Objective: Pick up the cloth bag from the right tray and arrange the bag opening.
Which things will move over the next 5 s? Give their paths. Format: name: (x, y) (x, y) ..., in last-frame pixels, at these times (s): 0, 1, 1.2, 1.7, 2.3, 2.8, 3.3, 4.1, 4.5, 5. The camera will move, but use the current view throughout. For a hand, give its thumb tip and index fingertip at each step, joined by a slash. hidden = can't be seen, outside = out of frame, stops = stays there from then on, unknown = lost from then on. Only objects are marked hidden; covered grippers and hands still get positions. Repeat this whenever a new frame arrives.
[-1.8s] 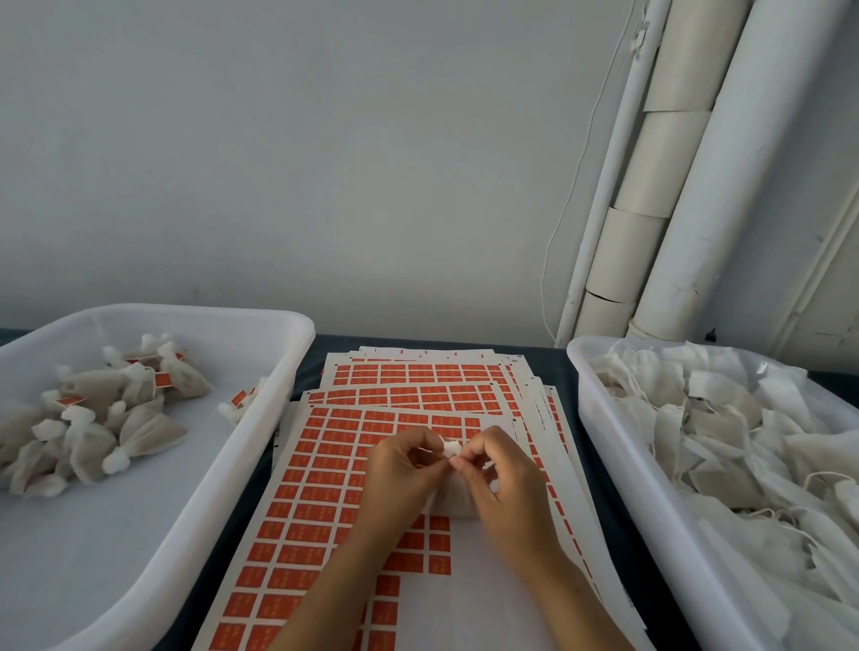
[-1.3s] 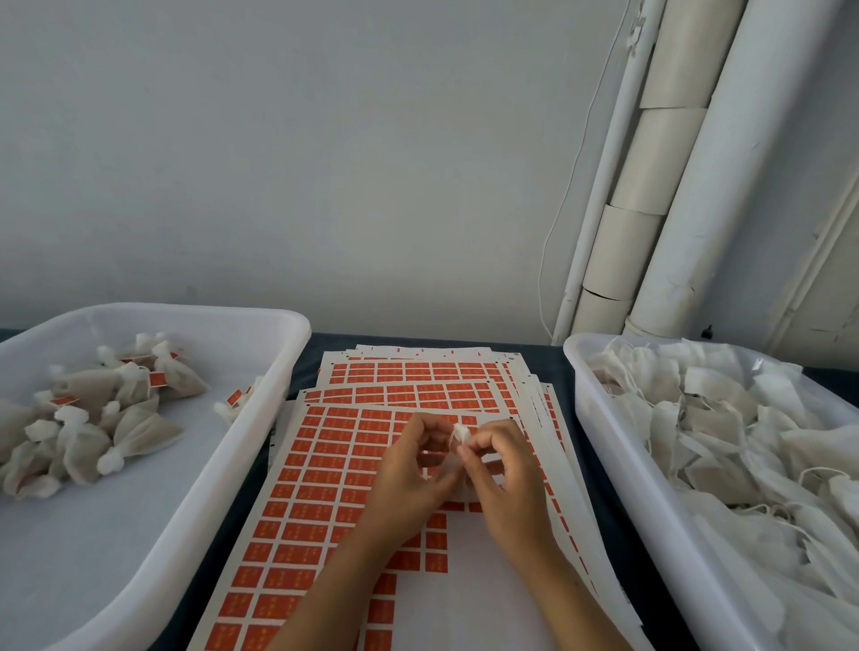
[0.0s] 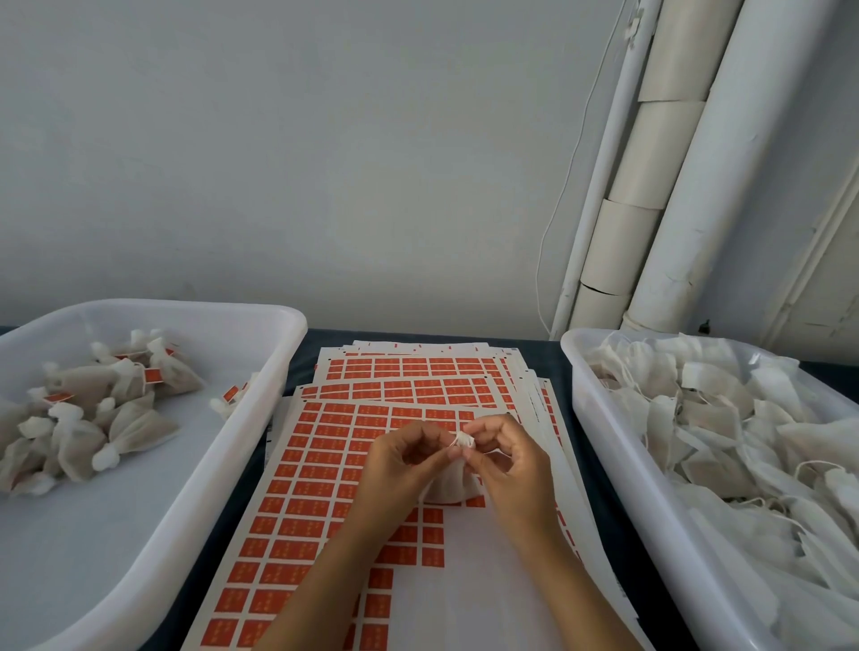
small white cloth bag: (452, 477) (453, 488) (450, 492) (449, 498) (451, 475) (447, 458) (442, 464) (443, 462) (450, 460) (436, 474)
left hand: (462, 449)/(464, 446) (451, 448)/(450, 443) (454, 446)/(457, 442) (460, 450)/(461, 450) (468, 448)/(462, 444) (466, 442)/(456, 463) (454, 438)/(453, 463) (468, 454)/(469, 458) (464, 447)/(464, 473) (447, 428)/(463, 452)
right hand: (455, 443)/(463, 431) (450, 451)/(454, 454) (459, 440)/(456, 448) (458, 451)/(460, 453) (463, 439)/(465, 439) (481, 435)/(489, 444) (507, 428)/(514, 436) (453, 453)/(459, 458) (459, 450)/(473, 458) (466, 439)/(465, 437)

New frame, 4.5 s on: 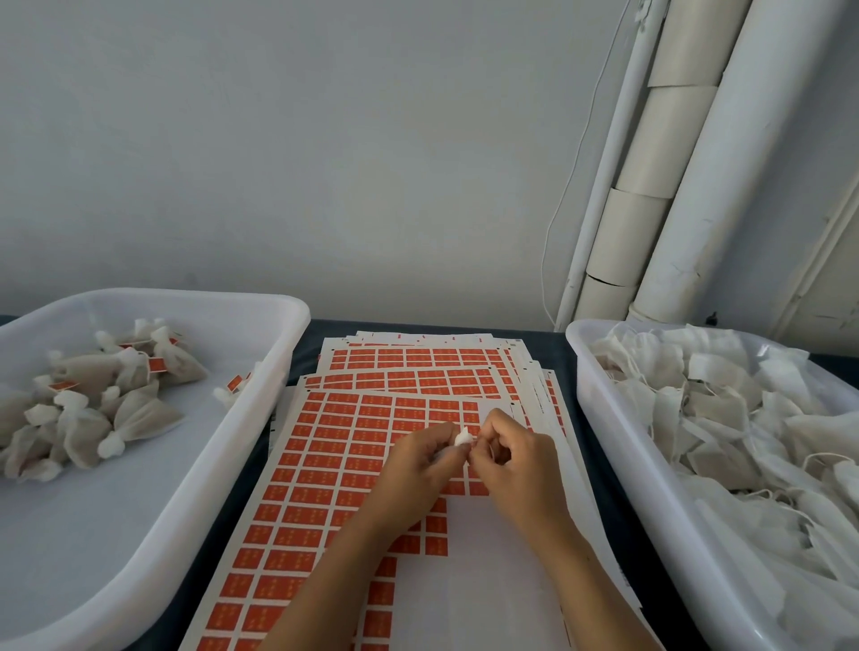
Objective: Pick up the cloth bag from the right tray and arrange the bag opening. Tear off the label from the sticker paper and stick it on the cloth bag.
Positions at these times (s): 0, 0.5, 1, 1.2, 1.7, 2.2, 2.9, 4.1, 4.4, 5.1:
small white cloth bag: (454, 450) (440, 463) (435, 440) (438, 437) (437, 437) (438, 438) (439, 437) (435, 436) (422, 475) (413, 477)
red sticker label: (478, 489) (478, 489) (478, 489) (478, 489) (478, 489) (478, 489) (477, 490) (471, 467) (467, 477) (491, 387)
left hand: (468, 437)/(467, 462) (451, 418)/(466, 441) (444, 426)/(448, 451) (446, 428)/(453, 450) (443, 428)/(451, 448) (445, 428)/(452, 448) (445, 426)/(452, 449) (444, 425)/(452, 448) (439, 423)/(447, 446) (426, 409)/(429, 407)
right hand: (462, 439)/(476, 448) (469, 429)/(469, 427) (467, 466)/(471, 456) (475, 486)/(471, 464) (480, 532)/(478, 491) (471, 495)/(467, 462) (474, 499)/(457, 466) (460, 465)/(467, 464) (461, 465)/(470, 454) (498, 384)/(500, 379)

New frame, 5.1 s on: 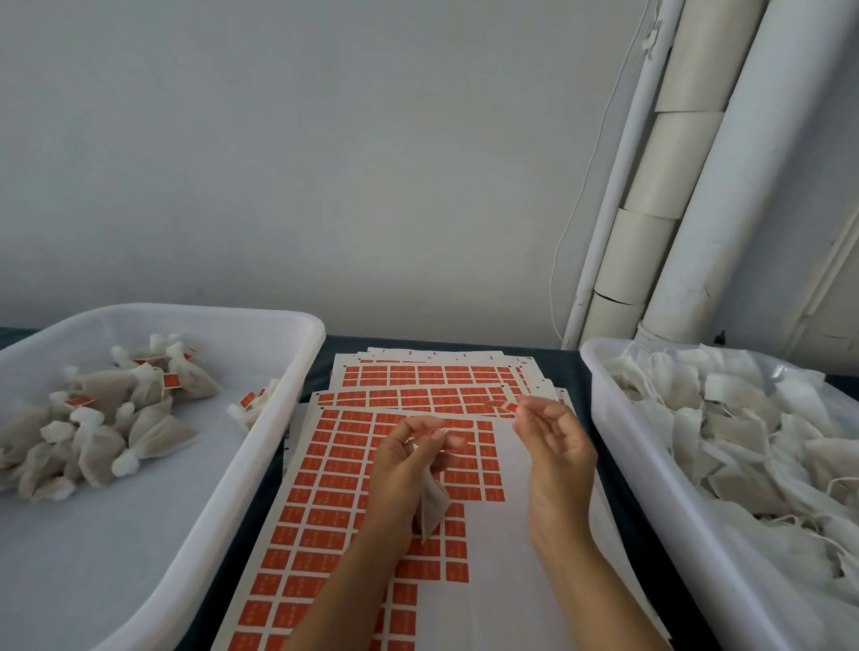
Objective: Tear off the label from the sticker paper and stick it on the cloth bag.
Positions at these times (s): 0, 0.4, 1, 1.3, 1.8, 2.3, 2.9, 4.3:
small white cloth bag: (432, 499) (434, 501) (446, 507) (448, 509) (451, 512) (450, 518) (454, 526) (455, 525)
red sticker label: (511, 408) (510, 416) (530, 407) (521, 409) (523, 405) (528, 398) (536, 397) (489, 438)
left hand: (445, 429)/(448, 427) (436, 436)/(458, 439) (464, 450)/(465, 430) (473, 452)/(464, 448) (480, 456)/(462, 446) (480, 456)/(461, 453) (493, 471)/(497, 464) (493, 470)/(491, 425)
right hand: (519, 404)/(520, 400) (510, 417)/(515, 407) (529, 419)/(535, 401) (517, 422)/(524, 407) (494, 430)/(522, 402) (497, 430)/(525, 393) (493, 436)/(535, 393) (490, 441)/(496, 436)

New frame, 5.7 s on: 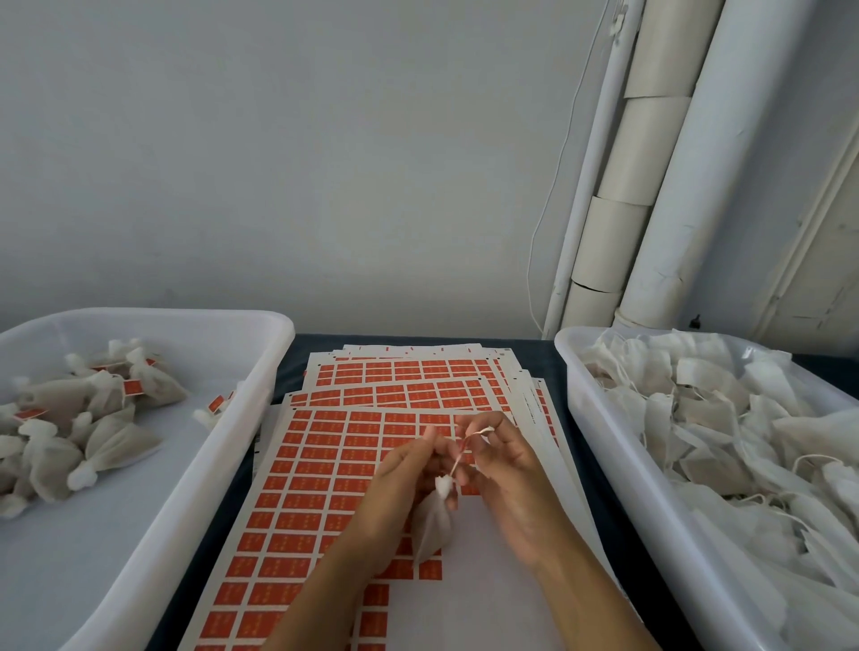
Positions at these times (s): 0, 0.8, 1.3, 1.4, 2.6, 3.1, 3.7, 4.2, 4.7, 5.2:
small white cloth bag: (431, 522) (416, 520) (420, 527) (421, 527) (415, 544) (419, 543) (428, 541) (428, 540) (428, 532) (430, 532)
red sticker label: (463, 436) (450, 440) (461, 452) (460, 452) (466, 475) (470, 464) (472, 464) (466, 455) (459, 456) (456, 447)
left hand: (435, 429)/(472, 470) (442, 438)/(450, 466) (454, 449)/(462, 469) (454, 448)/(461, 469) (458, 475)/(470, 496) (459, 468)/(471, 485) (470, 463)/(476, 480) (476, 453)/(477, 471) (456, 444)/(472, 466) (445, 438)/(465, 462)
right hand: (463, 435)/(458, 435) (451, 449)/(455, 428) (468, 455)/(470, 459) (466, 457)/(469, 458) (460, 456)/(463, 458) (463, 446)/(473, 451) (467, 451)/(475, 458) (462, 447)/(468, 442) (459, 443)/(449, 454) (443, 451)/(439, 460)

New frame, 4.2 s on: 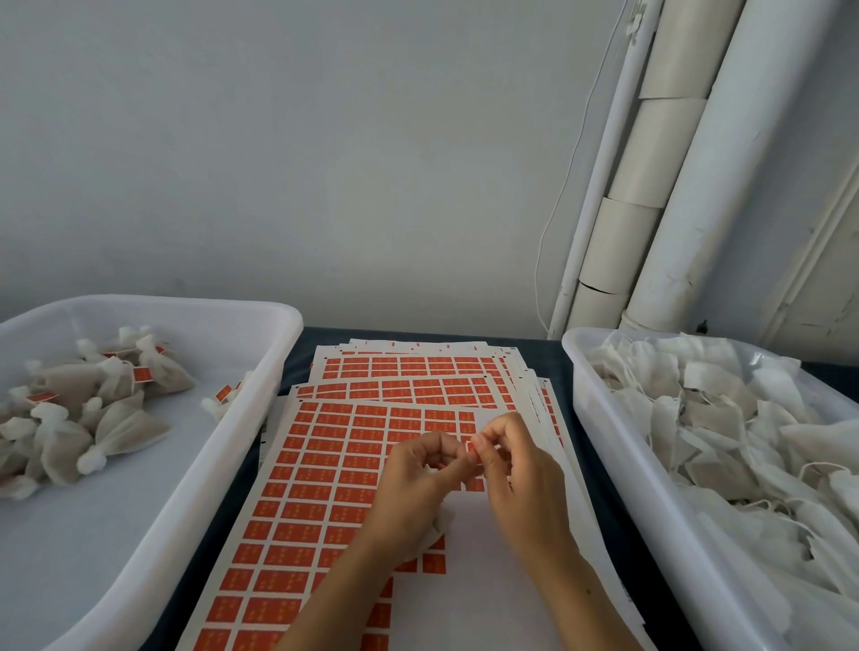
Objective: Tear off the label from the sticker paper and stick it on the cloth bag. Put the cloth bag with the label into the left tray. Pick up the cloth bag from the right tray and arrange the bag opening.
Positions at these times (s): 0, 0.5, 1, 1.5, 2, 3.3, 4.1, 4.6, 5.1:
small white cloth bag: (432, 533) (433, 526) (435, 525) (419, 514) (410, 469) hidden hidden hidden hidden
small white cloth bag: hidden hidden hidden hidden hidden hidden (622, 387) (509, 430) (458, 465)
left hand: (482, 449)/(483, 466) (462, 439)/(478, 461) (452, 433)/(471, 457) (465, 484)/(437, 454) (420, 480)/(410, 456) (517, 362)/(507, 334) (606, 390)/(592, 362) (542, 389)/(529, 383) (475, 426)/(465, 426)
right hand: (469, 443)/(474, 438) (465, 439)/(455, 449) (449, 446)/(445, 454) (472, 441)/(469, 456) (410, 484)/(414, 440) (570, 326)/(546, 324) (660, 379)/(642, 358) (514, 380)/(502, 354) (487, 422)/(485, 421)

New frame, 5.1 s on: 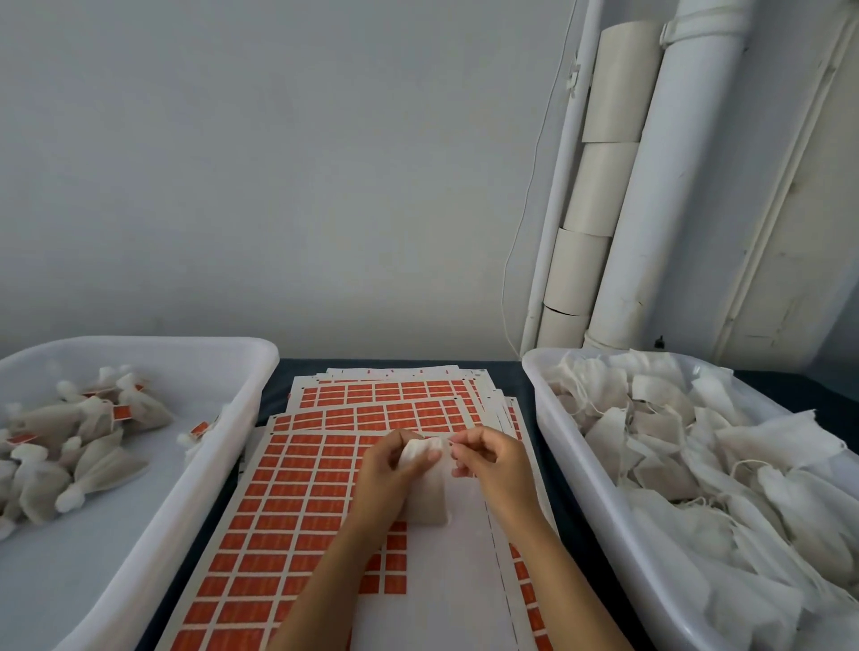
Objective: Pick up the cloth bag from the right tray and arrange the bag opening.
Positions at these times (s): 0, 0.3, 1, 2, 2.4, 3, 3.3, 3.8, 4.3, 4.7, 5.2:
small white cloth bag: (425, 483) (424, 478) (421, 487) (409, 468) (418, 482) (428, 485) (429, 486) (435, 489) (438, 490) (439, 489) (434, 495)
left hand: (440, 446)/(431, 447) (440, 442)/(436, 441) (429, 438)/(433, 449) (411, 430)/(441, 431) (424, 447)/(444, 435) (430, 456)/(434, 453) (429, 458)/(416, 451) (438, 459)/(432, 435) (440, 457)/(434, 441) (440, 456)/(433, 437) (429, 460)/(436, 454)
right hand: (451, 442)/(449, 441) (450, 431)/(450, 432) (439, 450)/(449, 452) (428, 461)/(431, 463) (422, 466)/(422, 457) (435, 457)/(442, 461) (437, 449)/(444, 456) (435, 452)/(439, 453) (442, 446)/(439, 447) (436, 446)/(437, 442) (441, 450)/(438, 451)

